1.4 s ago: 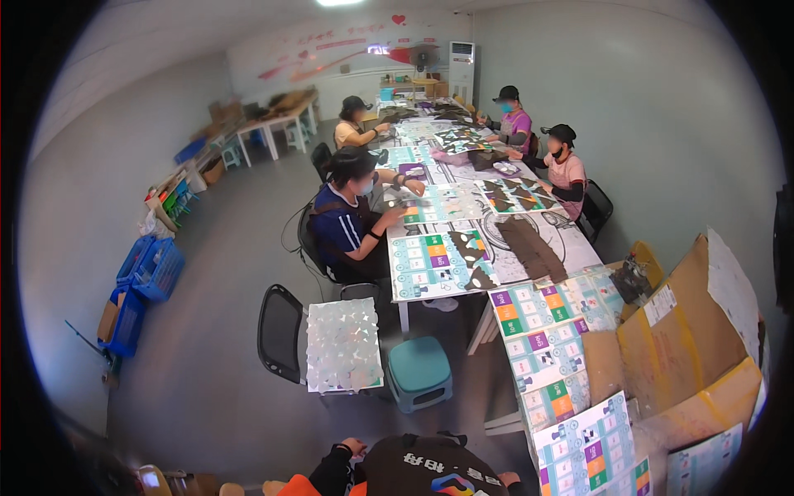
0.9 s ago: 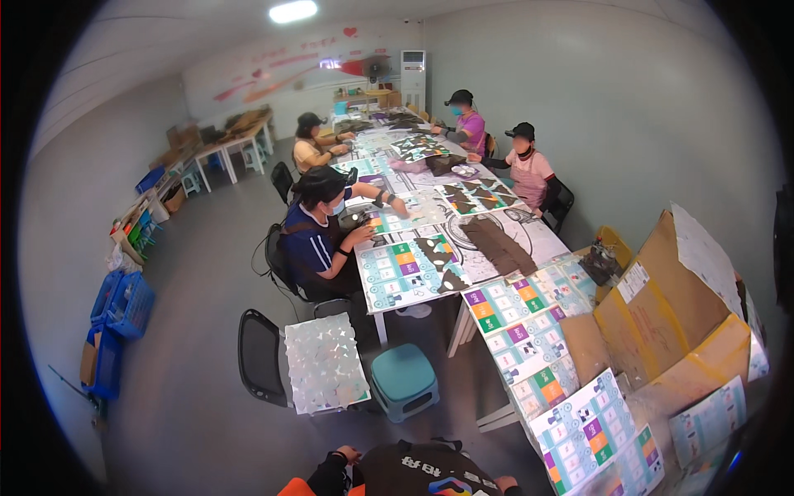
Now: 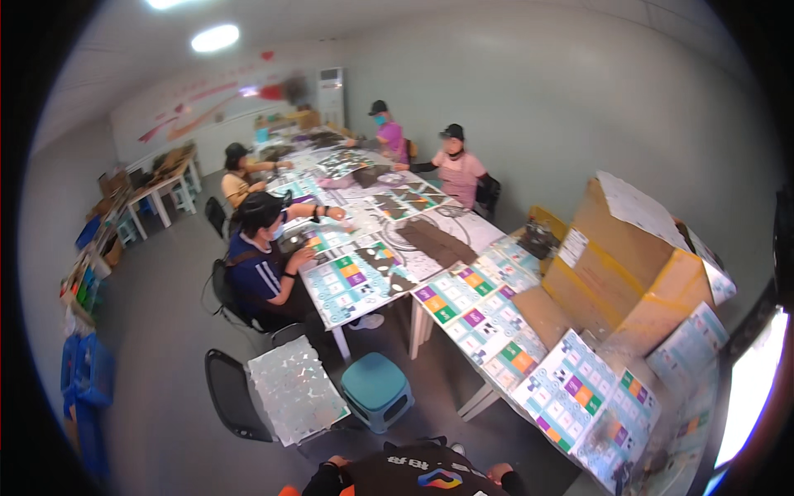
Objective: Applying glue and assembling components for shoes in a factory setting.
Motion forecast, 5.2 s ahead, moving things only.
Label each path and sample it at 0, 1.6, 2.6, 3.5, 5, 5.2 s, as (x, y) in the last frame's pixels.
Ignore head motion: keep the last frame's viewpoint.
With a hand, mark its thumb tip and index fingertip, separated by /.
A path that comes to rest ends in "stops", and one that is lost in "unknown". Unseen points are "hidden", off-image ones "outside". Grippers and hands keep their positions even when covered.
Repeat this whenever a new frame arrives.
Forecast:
stack of brown shoe strips: hidden hidden hidden hidden (453, 270) (497, 303)
right hand: (487, 478)/(487, 480) (467, 481)/(467, 486) (494, 471)/(495, 470) (513, 439)/(509, 442) (536, 459)/(536, 462) (546, 396)/(548, 395)

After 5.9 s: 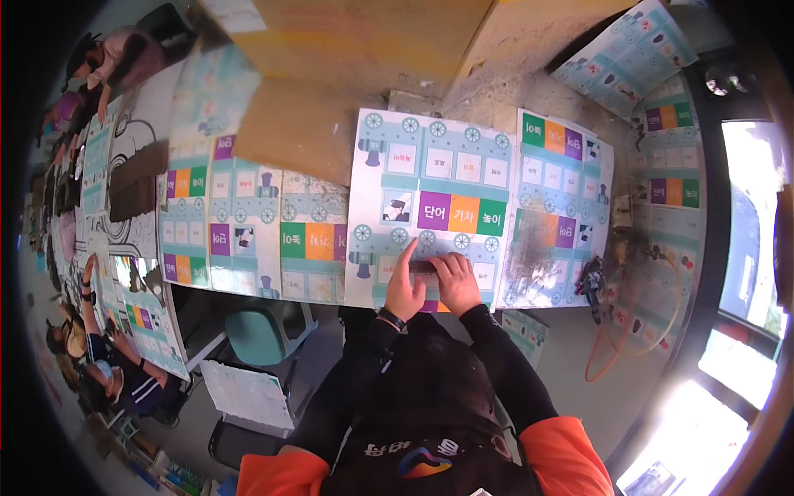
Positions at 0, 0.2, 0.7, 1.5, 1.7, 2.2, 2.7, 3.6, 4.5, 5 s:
stack of brown shoe strips: (426, 267) (428, 270) (427, 274) (442, 340) (448, 391) (485, 321) (512, 261) (517, 255) stops
left hand: (418, 280)/(416, 246) (422, 285)/(417, 248) (423, 291)/(411, 252) (433, 337)/(423, 329) (429, 392)/(436, 373) (481, 322)/(474, 313) (511, 256)/(508, 244) (510, 272)/(509, 252) (510, 249)/(513, 243) (479, 237)/(486, 228)
right hand: (441, 277)/(434, 260) (437, 285)/(433, 263) (433, 289)/(429, 267) (461, 351)/(468, 335) (466, 395)/(452, 387) (492, 331)/(493, 320) (509, 268)/(516, 259) (519, 269)/(518, 269) (532, 253)/(531, 245) (504, 260)/(523, 234)

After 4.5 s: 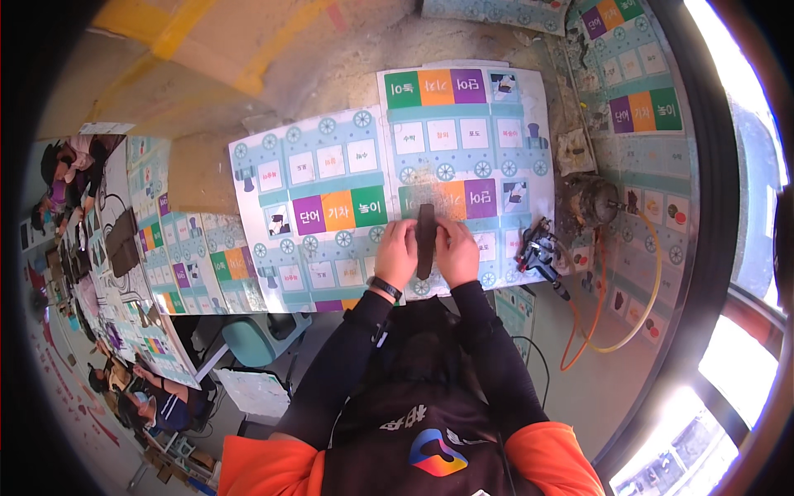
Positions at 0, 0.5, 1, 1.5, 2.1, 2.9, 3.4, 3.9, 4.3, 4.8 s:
left hand: (412, 232)/(414, 224) (369, 227)/(372, 217) (382, 231)/(385, 223) (413, 230)/(416, 225) (415, 225)/(420, 220) (415, 223)/(420, 216) (415, 223)/(421, 215) (411, 232)/(416, 226) (423, 250)/(417, 248) (430, 260)/(432, 248)
right hand: (442, 230)/(441, 221) (406, 246)/(424, 211) (447, 234)/(452, 211) (441, 235)/(439, 224) (443, 230)/(439, 221) (443, 227)/(440, 216) (444, 227)/(441, 215) (450, 236)/(445, 226) (441, 246)/(442, 242) (442, 245)/(444, 242)

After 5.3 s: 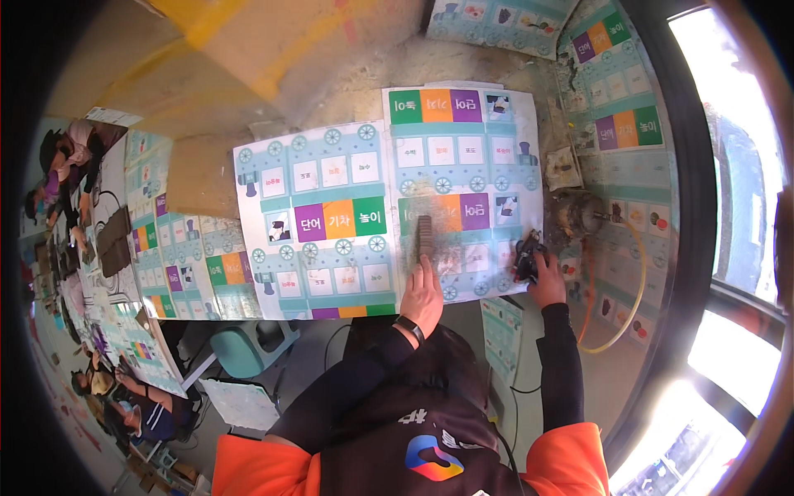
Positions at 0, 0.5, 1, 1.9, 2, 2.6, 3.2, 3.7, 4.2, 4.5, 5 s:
stack of brown shoe strips: (424, 246) (424, 245) (423, 246) (423, 247) (423, 247) (422, 243) (405, 237) (132, 252) (108, 249) (101, 258) (101, 258)
glue spray gun with hoses: (528, 258) (456, 260) (455, 243) (455, 242) (455, 239) (516, 245) (502, 241) hidden hidden hidden hidden
left hand: (432, 288)/(426, 264) (436, 287)/(428, 264) (439, 288)/(430, 264) (434, 287)/(429, 263) (433, 286)/(429, 264) (424, 255)/(410, 248) (413, 254)/(403, 252) (148, 251)/(146, 257) (119, 254)/(115, 255) (138, 250)/(130, 253) (139, 248)/(134, 250)
right hand: (531, 282)/(537, 255) (468, 276)/(459, 266) (465, 262)/(461, 255) (466, 267)/(463, 258) (466, 264)/(463, 255) (520, 265)/(523, 244) (511, 264)/(520, 240) (516, 298)/(535, 286) (480, 316)/(496, 298) (432, 310)/(438, 290) (424, 323)/(430, 306)

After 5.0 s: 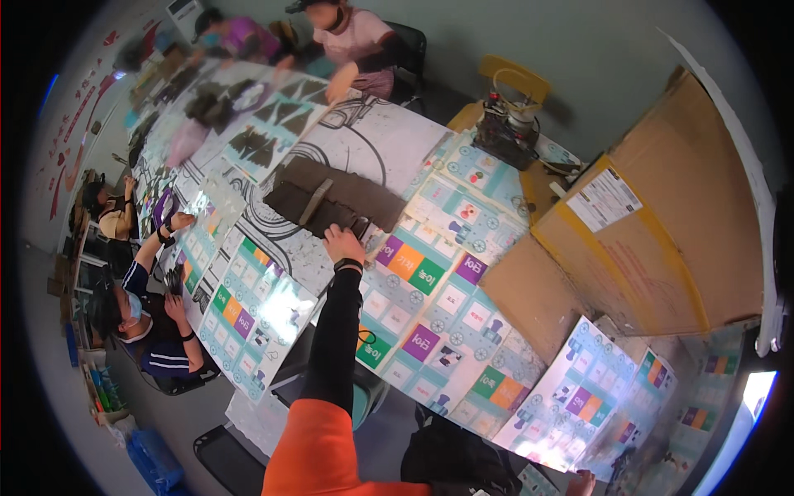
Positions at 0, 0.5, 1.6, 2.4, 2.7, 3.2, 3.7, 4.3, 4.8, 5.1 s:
stack of brown shoe strips: (356, 229) (549, 431) (566, 440) (616, 458) (619, 477) (620, 460) (598, 459) (595, 430) stops
left hand: (357, 241)/(349, 235) (544, 438)/(545, 427) (566, 448)/(568, 424) (608, 456)/(612, 447) (613, 481)/(616, 468) (618, 467)/(622, 454) (597, 462)/(598, 453) (594, 435)/(602, 418) (593, 434)/(596, 423) (582, 445)/(589, 432)
right hand: (572, 480)/(579, 472) (548, 443)/(562, 426) (557, 447)/(567, 432) (619, 467)/(628, 458) (620, 488)/(618, 480) (614, 472)/(624, 459) (593, 469)/(595, 461) (584, 439)/(590, 434) (588, 442)/(596, 435) (588, 447)/(596, 437)

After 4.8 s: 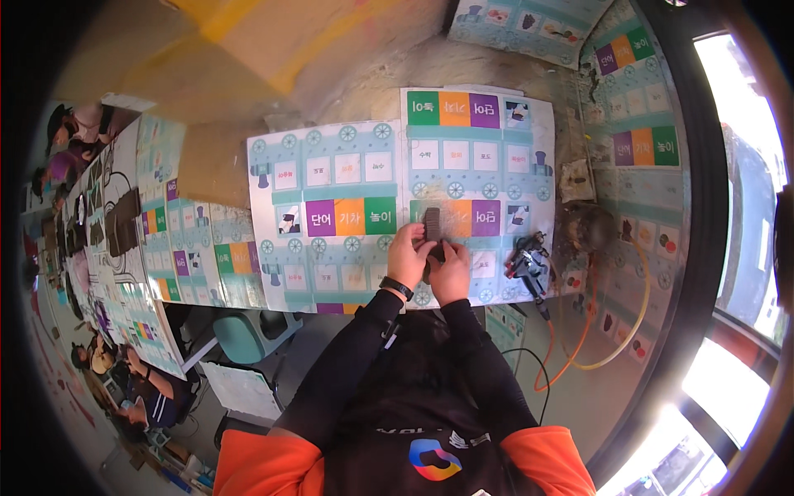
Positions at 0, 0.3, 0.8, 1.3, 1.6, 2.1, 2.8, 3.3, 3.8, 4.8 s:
left hand: (430, 244)/(421, 228) (427, 265)/(426, 244) (407, 252)/(406, 233) (404, 244)/(406, 230) (404, 242)/(407, 228) (422, 251)/(426, 225) (423, 246)/(425, 221) (419, 244)/(422, 220) (381, 257)/(384, 235) (385, 261)/(390, 242)
right hand: (433, 258)/(445, 242) (438, 264)/(446, 245) (426, 246)/(441, 213) unknown

